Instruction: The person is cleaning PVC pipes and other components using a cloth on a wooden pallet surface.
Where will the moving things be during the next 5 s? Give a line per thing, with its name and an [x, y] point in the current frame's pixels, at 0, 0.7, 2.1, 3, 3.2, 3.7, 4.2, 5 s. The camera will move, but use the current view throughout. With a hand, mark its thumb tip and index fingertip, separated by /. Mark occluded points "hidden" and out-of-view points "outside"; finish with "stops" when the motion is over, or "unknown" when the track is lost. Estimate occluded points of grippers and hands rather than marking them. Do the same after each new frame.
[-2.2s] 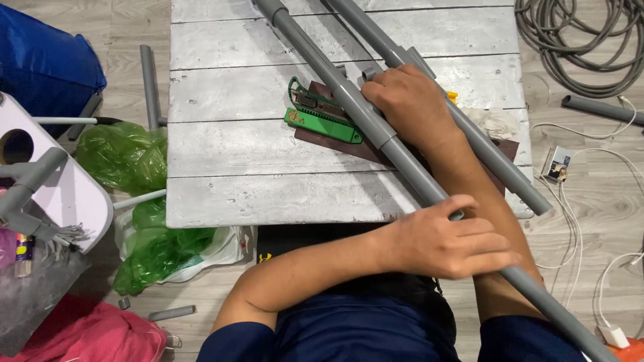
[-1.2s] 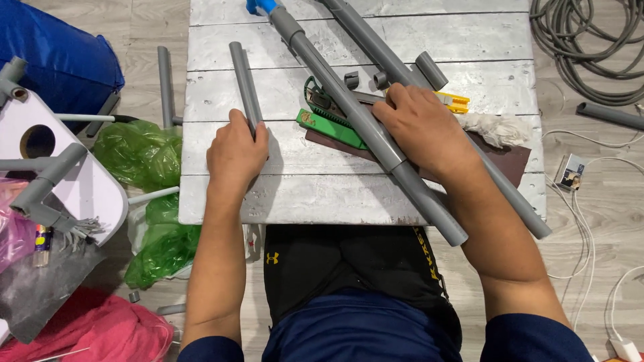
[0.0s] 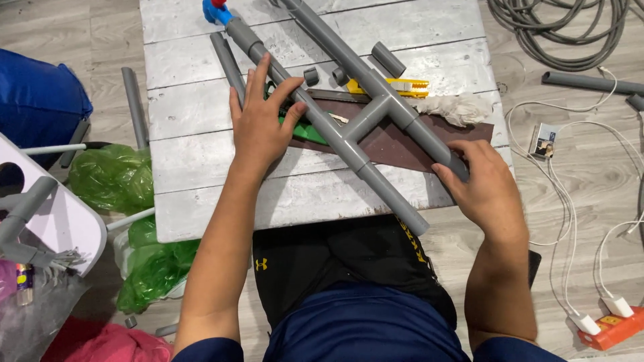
wide gray PVC pipe: [594, 83] [594, 83] [594, 83] [594, 83] [594, 83] [594, 83] [591, 76] [538, 84]
white charging cable: [562, 199] [562, 199] [543, 170] [553, 164] [559, 187] stops
left hand: [305, 101]/[305, 83] [302, 105]/[302, 86] [268, 93]/[258, 73] [280, 106]/[278, 93] [278, 127]/[276, 115] [326, 190]/[315, 185] [328, 189]/[316, 191] [324, 183]/[316, 184]
right hand: [437, 167]/[449, 146] [462, 211]/[468, 185] [562, 173]/[545, 171] [544, 136]/[556, 127] [564, 107]/[580, 101] [548, 84]/[550, 62] [548, 86]/[551, 81] unknown

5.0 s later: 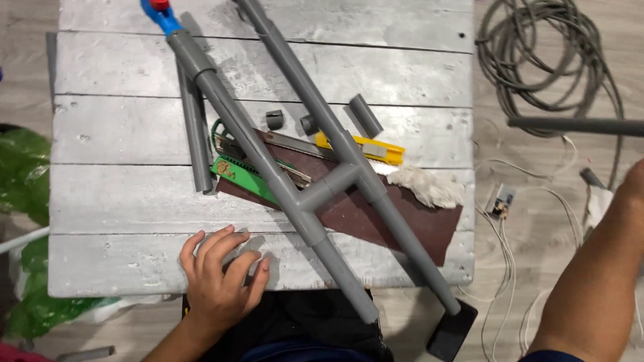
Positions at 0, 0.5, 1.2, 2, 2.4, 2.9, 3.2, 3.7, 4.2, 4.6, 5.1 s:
wide gray PVC pipe: [512, 167] [468, 175] outside [291, 323] [372, 319] [297, 290] [231, 328] [128, 286] [136, 295] [178, 268] [179, 263]
left hand: [264, 256]/[254, 257] [268, 322]/[257, 260] outside outside/[234, 361] outside outside/[232, 330] outside/[249, 335] [138, 319]/[166, 291] [179, 332]/[170, 273] [151, 311]/[141, 302] [143, 319]/[135, 304]

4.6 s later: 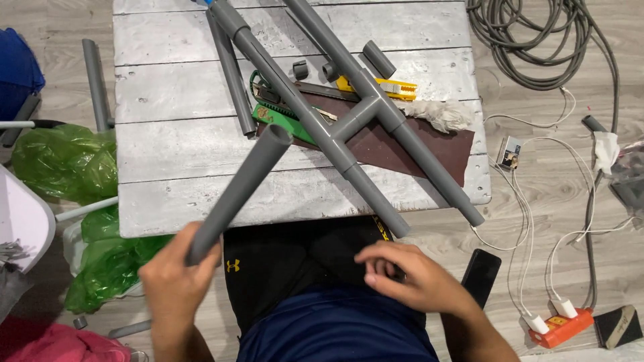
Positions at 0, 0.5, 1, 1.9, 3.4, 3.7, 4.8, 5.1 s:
wide gray PVC pipe: [238, 193] [235, 197] [233, 212] [224, 206] [222, 203] [223, 203] [234, 189] [229, 183]
hacksaw blade with white cloth wrapped around one end: [437, 115] [437, 115] [437, 115] [429, 112] [433, 109] [442, 107] [485, 77] [488, 82]
left hand: [214, 240]/[206, 230] [206, 251]/[196, 241] [206, 257]/[192, 238] [193, 246]/[177, 232] [192, 245]/[179, 228] [192, 245]/[180, 228] [205, 235]/[194, 218] [196, 231]/[185, 217]
right hand: [365, 279]/[356, 265] [400, 177]/[401, 166] [423, 107]/[425, 95] [439, 120]/[442, 100] [431, 131]/[447, 115] [457, 117]/[459, 109] [496, 91]/[493, 87] [497, 96]/[496, 89]

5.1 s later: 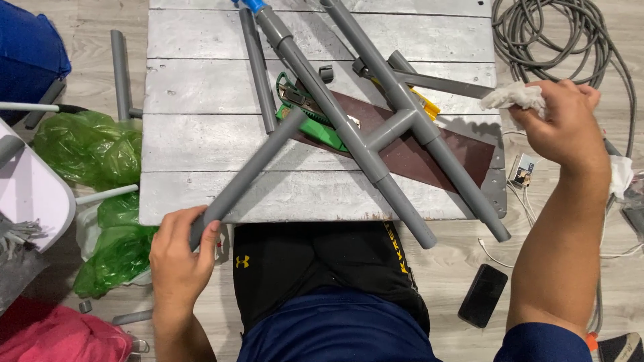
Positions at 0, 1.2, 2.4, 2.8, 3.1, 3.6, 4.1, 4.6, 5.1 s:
wide gray PVC pipe: [247, 178] [212, 150] [238, 149] [238, 149] [236, 150] [234, 149] [238, 148] [199, 158] [199, 158]
hacksaw blade with white cloth wrapped around one end: [509, 97] [564, 81] [474, 41] [444, 48] [449, 36] [485, 47] [391, 72] [372, 174] [334, 202]
left hand: [212, 223]/[202, 208] [208, 204]/[191, 188] [243, 211]/[228, 183] [243, 213]/[229, 184] [242, 212]/[228, 184] [244, 212]/[232, 184] [256, 210]/[245, 184] [334, 225]/[332, 198] [350, 218]/[330, 192]
right hand: [516, 111]/[516, 104] [589, 77]/[588, 80] [477, 50]/[478, 43] [445, 55]/[453, 51] [452, 45]/[455, 44] [489, 61]/[478, 55] [401, 83]/[389, 80] [375, 184]/[386, 167] [334, 230]/[343, 198]

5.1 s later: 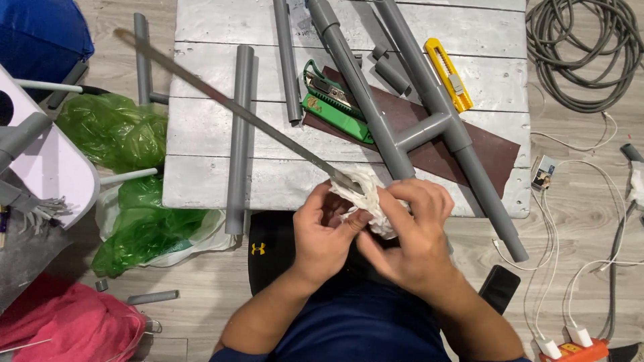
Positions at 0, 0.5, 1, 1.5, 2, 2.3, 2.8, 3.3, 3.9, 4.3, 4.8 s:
wide gray PVC pipe: [240, 140] [240, 140] [212, 136] [272, 113] [259, 116] stops
hacksaw blade with white cloth wrapped around one end: [360, 195] [291, 214] [145, 208] [276, 162] [301, 141] [308, 134] [313, 139] [325, 143] [310, 144] [311, 147] [328, 177]
left hand: [374, 212]/[354, 185] [291, 213]/[284, 195] [147, 204]/[129, 194] [292, 172]/[283, 148] [299, 141]/[295, 128] [311, 142]/[307, 130] [323, 140]/[322, 136] [334, 158]/[332, 133] [321, 143]/[337, 154] [323, 153]/[350, 152] [338, 186]/[361, 149]
right hand: [358, 223]/[371, 192] [370, 197]/[356, 175] [192, 226]/[193, 198] [313, 186]/[302, 175] [330, 184]/[335, 172] [337, 176]/[336, 178] [342, 176]/[341, 172] [340, 168]/[346, 153] [330, 165]/[333, 164] [322, 176]/[330, 163] [336, 196]/[331, 191]

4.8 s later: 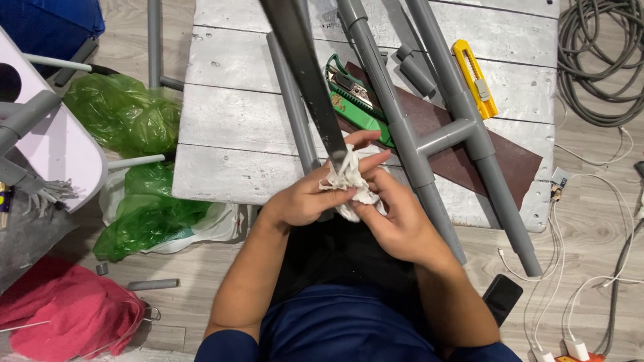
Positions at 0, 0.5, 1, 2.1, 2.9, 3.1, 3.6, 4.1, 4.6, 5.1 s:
hacksaw blade with white cloth wrapped around one end: [348, 179] [355, 193] [334, 169] [323, 145] [318, 155] [320, 155] [310, 156] [311, 152] [307, 148] [324, 147]
left hand: [359, 189]/[386, 153] [365, 208]/[397, 174] [339, 175]/[365, 177] [325, 146]/[356, 122] [300, 140]/[358, 175] [307, 139]/[353, 187] [292, 154]/[332, 170] [314, 143]/[330, 163] [330, 141]/[328, 155] [357, 155]/[350, 162]
right hand: [354, 199]/[349, 193] [360, 213]/[351, 216] [360, 206]/[349, 176] [338, 180]/[348, 181] [331, 195]/[329, 205] [328, 203]/[339, 205] [340, 191]/[337, 199] [339, 191]/[340, 185] [331, 201]/[338, 188] [343, 188]/[345, 191]

